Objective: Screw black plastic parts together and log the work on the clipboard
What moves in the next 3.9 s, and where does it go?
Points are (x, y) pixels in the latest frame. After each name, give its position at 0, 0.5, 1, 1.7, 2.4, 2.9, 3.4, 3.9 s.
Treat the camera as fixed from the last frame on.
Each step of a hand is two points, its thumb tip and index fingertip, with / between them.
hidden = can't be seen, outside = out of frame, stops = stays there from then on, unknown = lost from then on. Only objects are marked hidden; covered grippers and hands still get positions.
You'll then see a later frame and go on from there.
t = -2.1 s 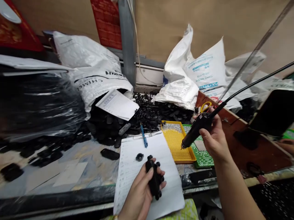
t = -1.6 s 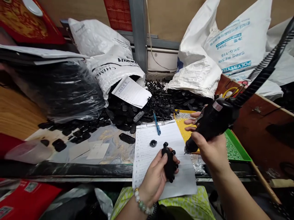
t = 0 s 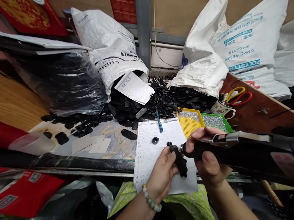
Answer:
black electric screwdriver: (243, 153) (248, 147) (248, 129) (236, 127) (220, 130) (235, 130) (245, 137) (254, 148)
oblong black plastic part: (179, 160) (178, 160) (178, 161) (179, 162) (177, 166) (178, 167) (179, 168) (180, 169)
right hand: (205, 153)/(207, 131) (208, 146)/(211, 123) (207, 135)/(222, 113) (273, 131)/(220, 120) (199, 133)/(199, 127) (257, 138)/(218, 119) (264, 155)/(220, 130) (236, 161)/(215, 129)

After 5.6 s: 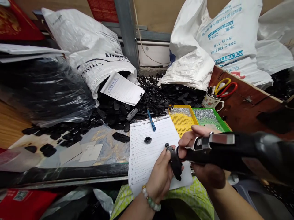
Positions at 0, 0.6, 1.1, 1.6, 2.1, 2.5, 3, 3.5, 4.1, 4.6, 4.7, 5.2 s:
black electric screwdriver: (237, 154) (222, 129) (209, 124) (237, 141) (230, 148) (215, 148) (238, 128) (223, 103) (223, 103) (223, 103) (223, 103) (211, 113)
oblong black plastic part: (175, 162) (171, 161) (174, 162) (171, 167) (171, 168) (172, 170) (170, 167) (146, 162) (128, 159) (147, 151) (150, 151) (185, 167)
small round black plastic cap: (148, 140) (148, 140) (148, 140) (148, 140) (148, 140) (148, 140) (148, 140) (148, 140) (140, 152) (154, 153) (156, 153) hidden
left hand: (169, 150)/(174, 147) (160, 148)/(170, 152) (172, 156)/(172, 147) (173, 158)/(173, 154) (175, 159)/(175, 157) (176, 160)/(175, 160) (170, 157)/(172, 155) (144, 160)/(144, 146) (130, 172)/(124, 146) (152, 164)/(141, 143) (155, 163)/(144, 145) (195, 177)/(182, 153)
right hand: (214, 167)/(197, 125) (245, 130)/(206, 118) (225, 124)/(197, 121) (218, 151)/(208, 121) (212, 163)/(196, 127) (194, 163)/(186, 131) (227, 137)/(207, 114) (191, 149)/(200, 134) (142, 156)/(133, 148) (156, 158)/(151, 148) (157, 160)/(154, 149) (201, 116)/(203, 108)

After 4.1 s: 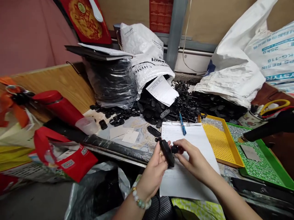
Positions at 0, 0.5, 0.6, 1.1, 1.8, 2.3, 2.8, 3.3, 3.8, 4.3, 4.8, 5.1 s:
black electric screwdriver: (271, 127) (271, 127) (271, 127) (269, 134) outside outside outside outside outside outside (261, 124) (261, 124)
oblong black plastic part: (166, 152) (183, 151) (184, 152) (222, 181) (233, 181) (232, 180) (234, 181) (236, 181) (238, 184) (127, 164) hidden hidden
small round black plastic cap: (175, 149) (191, 155) (194, 156) hidden hidden hidden hidden hidden hidden hidden hidden hidden
left hand: (169, 164)/(162, 140) (188, 164)/(177, 142) (190, 165)/(179, 144) (239, 195)/(216, 166) (244, 188)/(229, 167) (244, 187)/(230, 168) (248, 190)/(238, 168) (249, 189)/(243, 171) (246, 199)/(245, 180) (125, 179)/(122, 156) (135, 154)/(139, 144) (166, 127)/(169, 122)
right hand: (179, 154)/(174, 144) (194, 160)/(192, 149) (195, 162)/(194, 151) (259, 134)/(260, 126) outside/(289, 147) (288, 150)/(281, 149) outside outside/(286, 166) outside unknown

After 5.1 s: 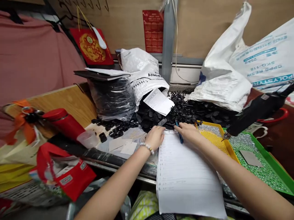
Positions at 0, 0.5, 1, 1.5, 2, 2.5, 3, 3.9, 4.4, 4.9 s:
clipboard with lined paper: (188, 171) (184, 167) (200, 162) (202, 166) (206, 166) (206, 166) (205, 162) (202, 155) (205, 164) (206, 167)
blue pen: (180, 133) (202, 133) (225, 126) (242, 178) (214, 185) (213, 186) (207, 180) (212, 186) (210, 189) (219, 193)
left hand: (163, 137)/(166, 132) (170, 133)/(170, 130) (177, 149)/(180, 144) (187, 162)/(187, 151) (178, 156)/(185, 150) (173, 151)/(185, 150) (176, 154)/(186, 151) (176, 157)/(183, 148) (184, 164)/(182, 149) (181, 160)/(181, 147)
right hand: (182, 132)/(177, 131) (201, 131)/(201, 129) (215, 125)/(217, 125) (226, 161)/(221, 159) (202, 173)/(202, 161) (202, 175)/(201, 163) (200, 176)/(200, 165) (200, 176)/(201, 164) (201, 175)/(201, 164) (202, 178)/(200, 168)

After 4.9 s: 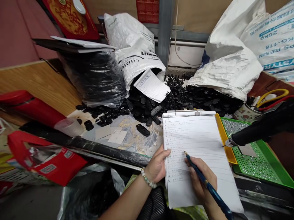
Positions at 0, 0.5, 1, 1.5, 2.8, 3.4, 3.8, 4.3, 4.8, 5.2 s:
clipboard with lined paper: (198, 158) (199, 139) (198, 139) (199, 141) (200, 141) (200, 141) (198, 139) stops
blue pen: (208, 185) (217, 183) (207, 185) (207, 186) (202, 183) (213, 182) (212, 198) (198, 191) stops
left hand: (172, 151)/(173, 137) (178, 136)/(178, 126) (167, 125)/(179, 123) (164, 125)/(178, 122) (176, 136)/(178, 125) (178, 140)/(179, 127) stops
right hand: (192, 169)/(191, 160) (196, 166)/(197, 156) (190, 170)/(188, 159) (189, 170)/(187, 160) (189, 171)/(186, 160) (192, 168)/(191, 159) (188, 179)/(186, 173) (180, 173)/(177, 169) stops

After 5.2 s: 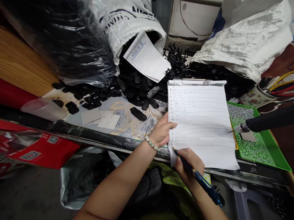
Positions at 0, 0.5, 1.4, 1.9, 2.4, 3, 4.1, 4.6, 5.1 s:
clipboard with lined paper: (201, 123) (201, 124) (203, 127) (200, 134) (198, 131) (200, 131) (205, 128) (203, 130) (206, 129)
blue pen: (198, 177) (199, 177) (205, 176) (200, 184) (195, 193) (211, 157) (200, 184) (234, 185) (215, 192)
left hand: (178, 125)/(179, 111) (178, 126)/(179, 112) (178, 125)/(180, 111) (179, 122)/(178, 109) (169, 114)/(175, 110) (177, 149)/(174, 131) (185, 150)/(187, 138) (187, 149)/(183, 135) (185, 151)/(185, 137)
right hand: (178, 159)/(176, 155) (179, 159)/(176, 155) (193, 179)/(181, 172) unknown

